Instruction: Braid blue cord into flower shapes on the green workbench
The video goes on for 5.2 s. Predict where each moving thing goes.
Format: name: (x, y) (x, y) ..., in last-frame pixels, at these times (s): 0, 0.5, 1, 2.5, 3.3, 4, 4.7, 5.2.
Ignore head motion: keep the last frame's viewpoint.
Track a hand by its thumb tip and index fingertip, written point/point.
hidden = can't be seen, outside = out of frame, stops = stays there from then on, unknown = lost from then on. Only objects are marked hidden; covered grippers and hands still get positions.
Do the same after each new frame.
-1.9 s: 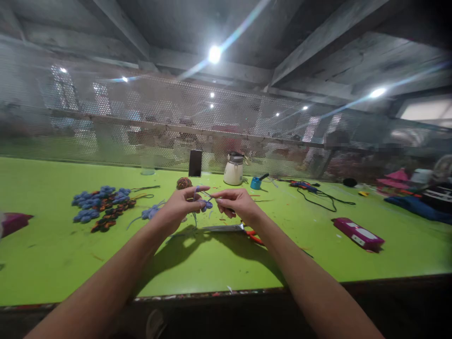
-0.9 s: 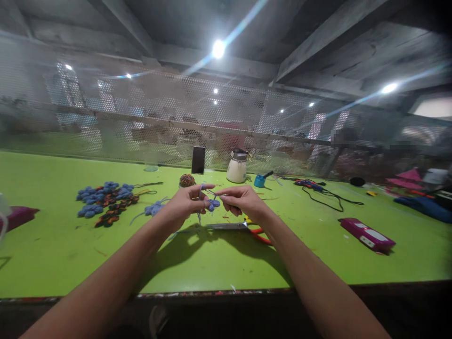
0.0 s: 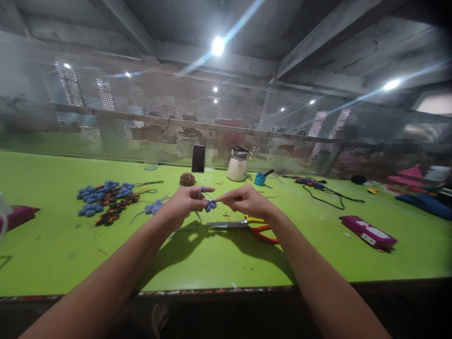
blue yarn flower in progress: (211, 205) (210, 206) (209, 207) (204, 199) (205, 203) (205, 200) (209, 198) (210, 201)
green-handled crochet hook: (220, 201) (218, 204) (217, 205) (214, 197) (214, 197) (213, 194) (218, 192) (218, 194)
left hand: (211, 205)/(215, 191) (211, 206)/(215, 193) (210, 206)/(216, 195) (201, 202)/(199, 196) (207, 201)/(205, 185) (205, 198)/(203, 184) (210, 198)/(208, 179) (211, 199)/(190, 170)
right hand: (224, 204)/(216, 201) (225, 206)/(216, 204) (223, 207)/(214, 204) (221, 203)/(208, 197) (221, 201)/(210, 197) (223, 202)/(210, 194) (221, 199)/(210, 186) (223, 200)/(212, 193)

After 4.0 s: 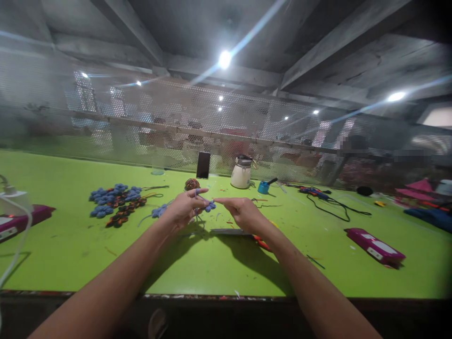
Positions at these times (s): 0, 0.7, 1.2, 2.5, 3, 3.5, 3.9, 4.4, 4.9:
green-handled crochet hook: (218, 201) (223, 199) (223, 200) (224, 203) (221, 208) (223, 213) (218, 199) (218, 204) (222, 201)
left hand: (211, 204)/(208, 190) (216, 204)/(213, 186) (216, 206)/(197, 176) (214, 202)/(203, 179) (217, 207)/(204, 175) (216, 202)/(204, 169) (213, 199)/(200, 176) (209, 201)/(202, 179) (213, 205)/(218, 188)
right hand: (227, 208)/(215, 201) (226, 206)/(215, 193) (227, 207)/(217, 199) (231, 208)/(219, 202) (230, 211)/(218, 208) (217, 203)/(214, 200) (222, 203)/(214, 197) (227, 212)/(213, 203) (225, 207)/(215, 199)

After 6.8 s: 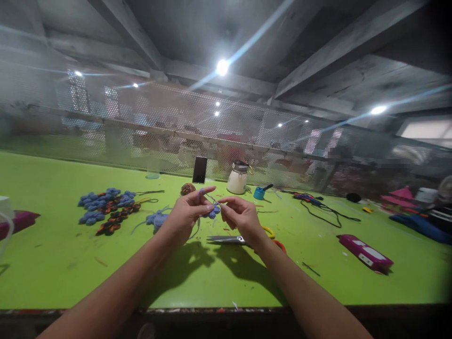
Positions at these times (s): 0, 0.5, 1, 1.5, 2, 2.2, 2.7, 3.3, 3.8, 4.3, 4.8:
green-handled crochet hook: (222, 204) (224, 204) (223, 205) (223, 209) (223, 221) (223, 216) (219, 206) (217, 214) (220, 221) (213, 209) (214, 210)
left hand: (215, 207)/(215, 188) (215, 205)/(214, 187) (210, 204)/(210, 199) (218, 211)/(208, 182) (214, 215)/(223, 191) (216, 210)/(206, 185) (211, 209)/(210, 194) (213, 214)/(212, 198) (210, 207)/(211, 185) (208, 210)/(205, 191) (205, 209)/(205, 203)
right hand: (223, 207)/(219, 204) (228, 209)/(224, 207) (226, 208)/(223, 209) (223, 209)/(215, 201) (217, 207)/(214, 205) (219, 206)/(216, 199) (223, 212)/(214, 207) (226, 217)/(214, 214) (214, 212)/(211, 206) (222, 213)/(211, 207) (220, 218)/(209, 209)

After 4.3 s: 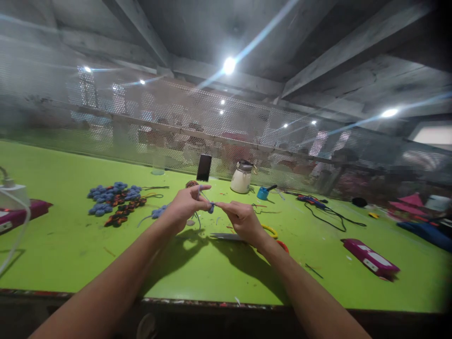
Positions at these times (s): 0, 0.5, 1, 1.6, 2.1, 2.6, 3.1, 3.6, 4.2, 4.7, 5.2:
green-handled crochet hook: (218, 206) (219, 207) (223, 206) (224, 213) (229, 211) (229, 202) (228, 204) (226, 208) (231, 217) (228, 211) (224, 206)
left hand: (213, 206)/(211, 188) (211, 206)/(211, 200) (214, 211)/(216, 189) (216, 213)/(221, 185) (219, 200)/(215, 184) (218, 201)/(214, 183) (217, 204)/(216, 188) (220, 209)/(221, 196) (218, 212)/(229, 198) (217, 212)/(221, 195) (212, 210)/(217, 202)
right hand: (226, 210)/(215, 204) (225, 215)/(214, 206) (224, 209)/(217, 202) (220, 212)/(215, 208) (227, 203)/(221, 199) (231, 205)/(226, 203) (230, 207)/(227, 206) (225, 205)/(219, 199) (223, 210)/(218, 205) (224, 205)/(219, 201) (225, 210)/(217, 206)

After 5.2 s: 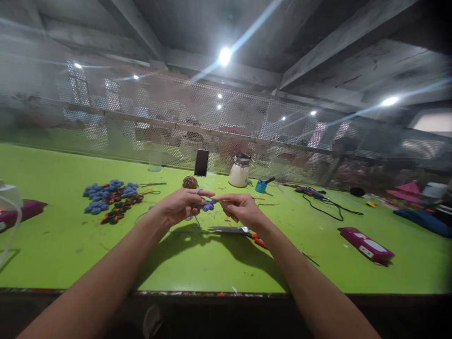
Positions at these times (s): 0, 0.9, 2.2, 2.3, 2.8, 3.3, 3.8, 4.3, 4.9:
green-handled crochet hook: (220, 200) (217, 211) (215, 201) (213, 202) (213, 208) (219, 202) stops
left hand: (208, 204)/(214, 196) (209, 211)/(216, 204) (209, 203)/(212, 191) (206, 204)/(212, 194) (201, 210)/(204, 206) (210, 204)/(215, 185) (211, 204)/(216, 188) (209, 205)/(213, 185) (210, 199)/(211, 188)
right hand: (221, 203)/(213, 200) (228, 213)/(214, 213) (218, 204)/(210, 199) (220, 206)/(209, 202) (219, 215)/(207, 208) (218, 204)/(211, 198) (218, 205)/(211, 197) (218, 205)/(212, 197) (218, 201)/(216, 198)

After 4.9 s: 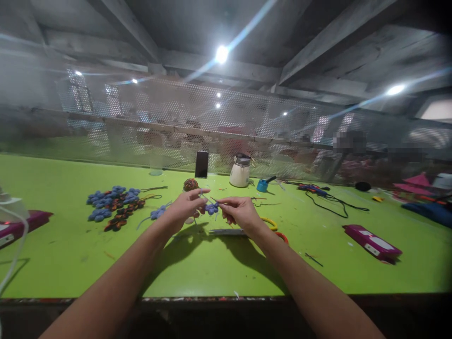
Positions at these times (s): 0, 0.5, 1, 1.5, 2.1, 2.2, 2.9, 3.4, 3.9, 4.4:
blue yarn flower in progress: (211, 209) (237, 182) (220, 194) (199, 221) (211, 209) (212, 213) (206, 204) (208, 205) (210, 210) (211, 200)
green-handled crochet hook: (222, 205) (248, 191) (234, 199) (212, 218) (223, 207) (222, 208) (218, 206) (225, 212) (224, 215) (223, 208)
left hand: (209, 202)/(211, 190) (192, 184)/(190, 195) (196, 194)/(194, 183) (196, 190)/(205, 186) (194, 212)/(190, 220) (197, 205)/(188, 217) (216, 210)/(217, 193) (215, 206)/(214, 191) (214, 210)/(216, 195) (212, 198)/(210, 183)
right hand: (218, 204)/(216, 201) (242, 185)/(240, 181) (230, 196)/(225, 192) (216, 222)/(207, 217) (224, 209)/(217, 204) (224, 210)/(217, 206) (216, 209)/(211, 204) (218, 207)/(212, 202) (215, 210)/(211, 206) (219, 200)/(215, 199)

